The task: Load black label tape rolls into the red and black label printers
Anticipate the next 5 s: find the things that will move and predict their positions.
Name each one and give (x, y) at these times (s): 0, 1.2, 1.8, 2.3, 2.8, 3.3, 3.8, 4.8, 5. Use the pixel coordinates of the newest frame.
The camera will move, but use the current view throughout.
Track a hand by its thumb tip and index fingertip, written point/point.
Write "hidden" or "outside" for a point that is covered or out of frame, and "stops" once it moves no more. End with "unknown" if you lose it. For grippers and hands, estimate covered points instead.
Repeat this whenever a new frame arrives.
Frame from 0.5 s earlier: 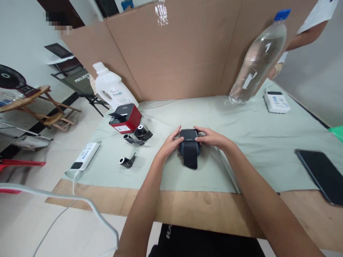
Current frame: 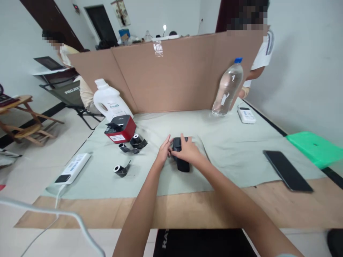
black label printer: (180, 150) (237, 127) stops
red label printer with black lid: (121, 129) (121, 129) (120, 129) (113, 112) (176, 133) (173, 134) stops
left hand: (171, 141)/(168, 135) (158, 140)/(163, 137) (108, 130)/(112, 130) (99, 120)/(102, 118) (165, 139)/(164, 133) (163, 138)/(162, 133) (159, 143)/(160, 137) (160, 147)/(163, 133) (161, 145)/(165, 134)
right hand: (172, 152)/(181, 134) (176, 133)/(178, 121) (119, 139)/(129, 127) (113, 125)/(125, 100) (175, 145)/(186, 128) (172, 143)/(181, 127) (175, 146)/(185, 132) (177, 149)/(187, 134) (178, 149)/(187, 134)

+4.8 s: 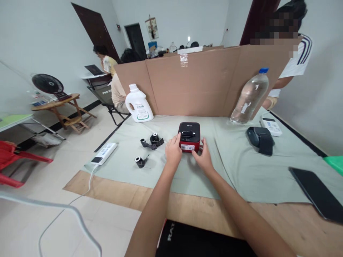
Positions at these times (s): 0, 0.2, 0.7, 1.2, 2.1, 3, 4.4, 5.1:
black label tape roll: (155, 138) (155, 138) (155, 138) (155, 138) (155, 138) (155, 138) (189, 133) (189, 138)
black label tape roll: hidden hidden hidden (189, 133) (190, 130) (132, 142) stops
left hand: (176, 145)/(180, 133) (177, 144)/(182, 134) (176, 142)/(183, 137) (176, 142)/(183, 137) (188, 133)/(190, 131) (133, 136)/(122, 135) (190, 144)/(185, 134) (186, 143)/(185, 136)
right hand: (192, 150)/(203, 137) (192, 150)/(203, 137) (194, 149)/(206, 138) (199, 149)/(209, 139) (200, 149)/(205, 142) (199, 150)/(204, 143) (191, 128)/(187, 123) (192, 131)/(188, 130)

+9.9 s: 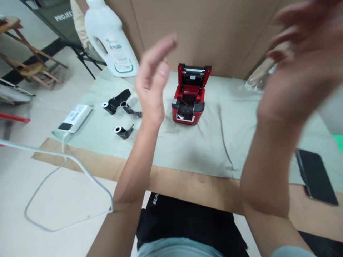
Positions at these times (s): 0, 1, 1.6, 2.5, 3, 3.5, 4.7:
red label printer with black lid: (189, 104) (189, 104) (187, 103) (159, 76) (134, 77) (129, 81) (129, 81)
black label tape roll: (109, 107) (109, 107) (109, 107) (109, 107) (109, 107) (109, 107) (189, 129)
left hand: (171, 74)/(177, 67) (184, 117)/(178, 128) (174, 114)/(172, 124) (143, 80)/(145, 74) (118, 76)/(121, 71) unknown
right hand: (282, 26)/(256, 31) (199, 97)/(197, 84) (199, 100)/(197, 87) (159, 95)/(166, 72) unknown

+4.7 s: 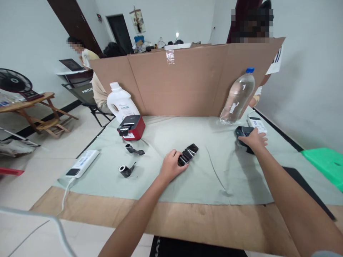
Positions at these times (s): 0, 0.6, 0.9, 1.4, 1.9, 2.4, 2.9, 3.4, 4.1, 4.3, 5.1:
black label printer: (244, 136) (182, 146) (184, 151) (184, 151) stops
black label tape roll: (182, 160) (161, 152) (161, 153) (158, 153) stops
black label tape roll: hidden hidden hidden hidden hidden hidden hidden (184, 142) (177, 140) (173, 146) (146, 175)
left hand: (186, 164)/(183, 156) (164, 155)/(158, 151) (165, 155)/(158, 148) (174, 158)/(175, 143) (173, 157)/(177, 146) (172, 157)/(175, 146) (171, 157)/(174, 147) (171, 158)/(176, 149) (167, 153)/(169, 145) (167, 151)/(168, 143) (148, 176)/(148, 169)
right hand: (237, 137)/(254, 130) (177, 150)/(186, 135) (179, 145)/(186, 136) (193, 138)/(190, 137) (194, 139)/(192, 137) (193, 140)/(191, 138) (190, 141)/(186, 137) (187, 142)/(185, 142) (179, 140)/(181, 136) (171, 148)/(174, 145) (187, 134)/(186, 132)

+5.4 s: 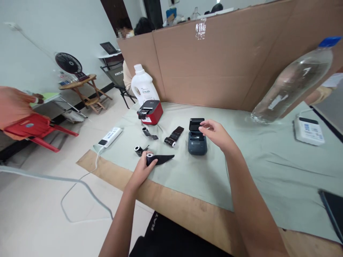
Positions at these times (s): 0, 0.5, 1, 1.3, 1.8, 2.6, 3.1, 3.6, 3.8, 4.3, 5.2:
black label printer: (197, 141) (197, 141) (197, 141) (197, 141) (197, 141) (197, 141) (198, 142) (198, 141) (198, 141) (197, 142) (276, 138)
black label tape roll: (145, 131) (145, 131) (145, 131) (145, 131) (175, 137) (194, 137) (195, 137) hidden hidden hidden hidden
black label tape roll: (150, 158) (154, 153) stops
left hand: (154, 158)/(153, 155) (158, 155)/(155, 146) (148, 152)/(143, 144) (141, 134)/(143, 126) (179, 132)/(179, 118) (188, 140)/(191, 136) (193, 148)/(197, 142) (195, 148)/(198, 146) (195, 149)/(199, 147) (196, 150)/(199, 148) (204, 165)/(209, 152)
right hand: (200, 128)/(199, 126) (200, 128)/(200, 127) (199, 128)/(199, 127) (197, 129)/(197, 128) (198, 127)/(195, 129) (201, 135)/(197, 132) (201, 131)/(204, 121) (200, 130)/(198, 127) (200, 134)/(198, 127) (197, 138)/(199, 129) (264, 134)/(283, 128)

